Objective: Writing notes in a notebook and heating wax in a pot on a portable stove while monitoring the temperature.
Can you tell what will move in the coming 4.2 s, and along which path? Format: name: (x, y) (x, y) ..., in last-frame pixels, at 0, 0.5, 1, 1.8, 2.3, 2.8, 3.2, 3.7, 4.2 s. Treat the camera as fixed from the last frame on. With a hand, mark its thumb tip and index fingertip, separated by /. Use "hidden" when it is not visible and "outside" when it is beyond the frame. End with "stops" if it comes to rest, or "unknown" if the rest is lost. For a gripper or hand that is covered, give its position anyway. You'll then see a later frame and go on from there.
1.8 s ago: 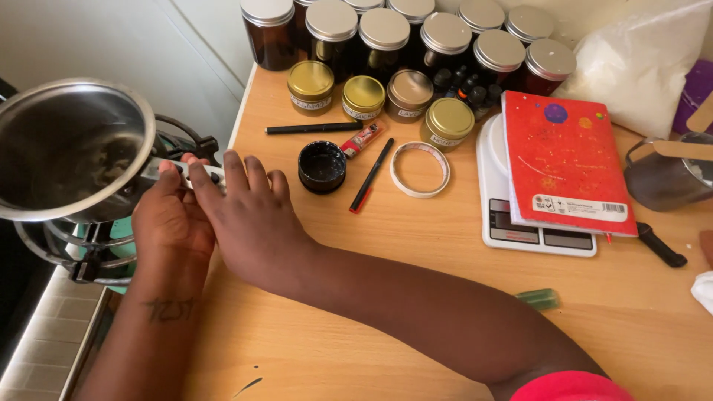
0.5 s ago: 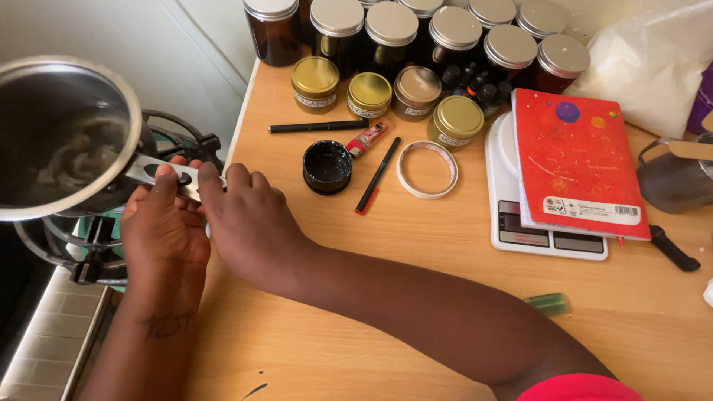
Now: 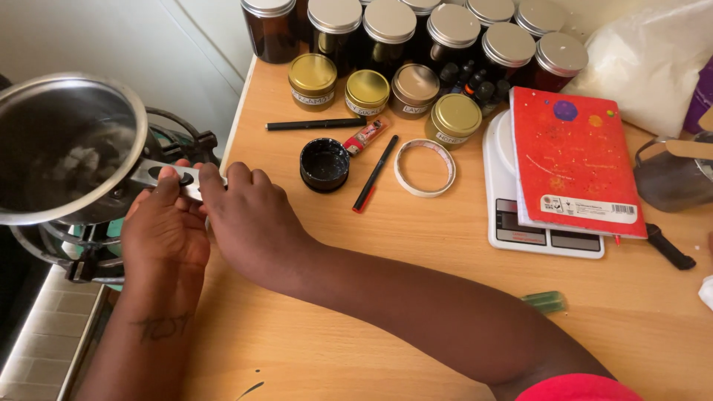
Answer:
green lighter: (540, 302) (540, 302) (540, 302) (530, 308) (487, 250) (468, 189) stops
left hand: (172, 170)/(166, 186) (176, 166)/(181, 169) (172, 166)/(172, 163) (184, 161)/(177, 163) (203, 173)/(194, 175) (224, 184)/(220, 185) (214, 181)/(213, 180) (218, 179)/(218, 181) (216, 171)/(211, 178)
right hand: (212, 205)/(207, 172) (211, 206)/(208, 165) (265, 267)/(262, 217) (534, 307)/(522, 286) (480, 270)/(477, 244) (503, 185)/(514, 156) (655, 214)/(649, 204) unknown

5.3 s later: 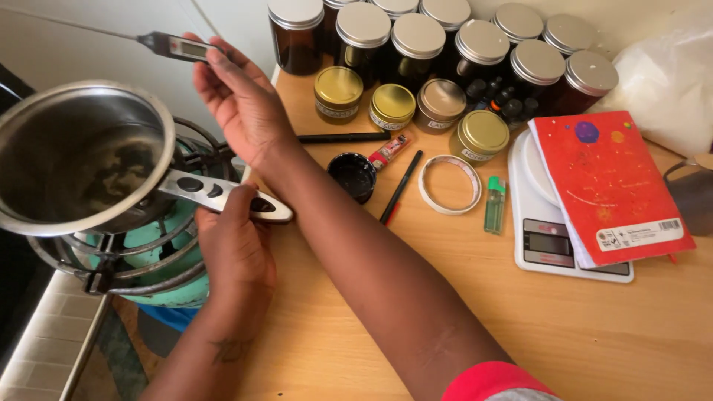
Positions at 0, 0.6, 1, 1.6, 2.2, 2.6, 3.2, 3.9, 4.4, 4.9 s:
steel saucepan: (98, 162) (96, 164) (89, 167) (93, 163) (107, 160) (152, 153) (132, 151) (124, 155) (126, 154) (108, 155)
digital probe thermometer: (162, 43) (181, 80) (138, 42) (153, 73) (145, 83) (151, 81) (145, 98) (143, 103) (143, 100) (135, 99)
left hand: (248, 182)/(227, 183) (246, 186)/(226, 186) (245, 187)/(223, 188) (247, 187)/(229, 188) (228, 188)/(230, 194) (236, 186)/(242, 188) (232, 184)/(236, 187) (224, 188)/(233, 188) (225, 187)/(231, 188) (226, 184)/(224, 189)
right hand: (207, 57)/(207, 41) (218, 72)/(215, 57) (194, 37)/(187, 26) (186, 55)/(189, 32) (163, 66)/(159, 41) (159, 68)/(157, 38) (146, 70)/(134, 42) (142, 74)/(131, 49) stops

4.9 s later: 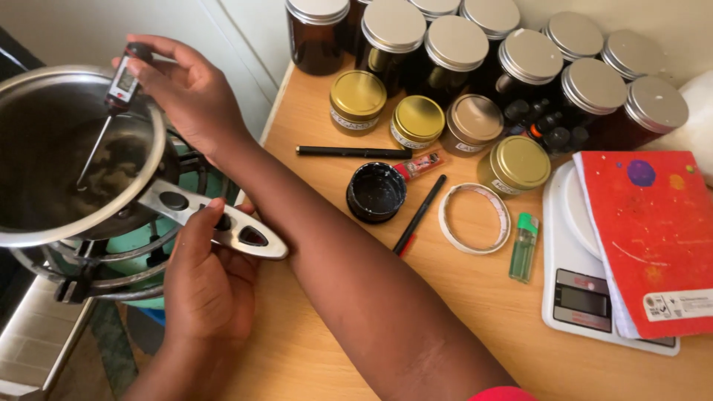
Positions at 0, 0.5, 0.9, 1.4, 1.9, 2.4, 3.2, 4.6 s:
left hand: (218, 203)/(217, 207) (228, 200)/(234, 203) (217, 201)/(231, 203) (224, 197)/(231, 201) (231, 197)/(234, 204) stops

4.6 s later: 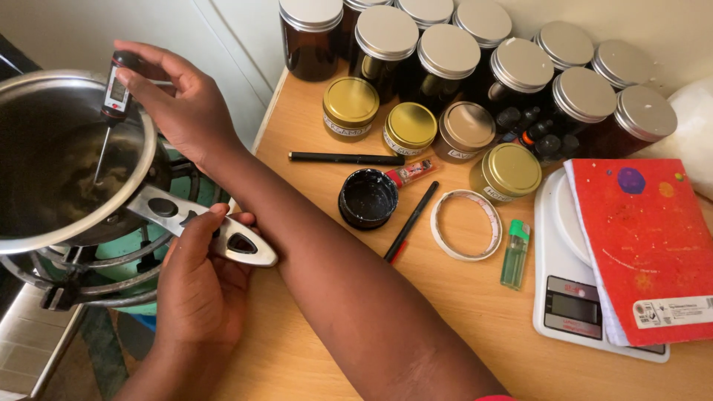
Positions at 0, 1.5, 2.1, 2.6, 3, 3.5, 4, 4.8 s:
steel saucepan: (70, 169) (80, 167) stops

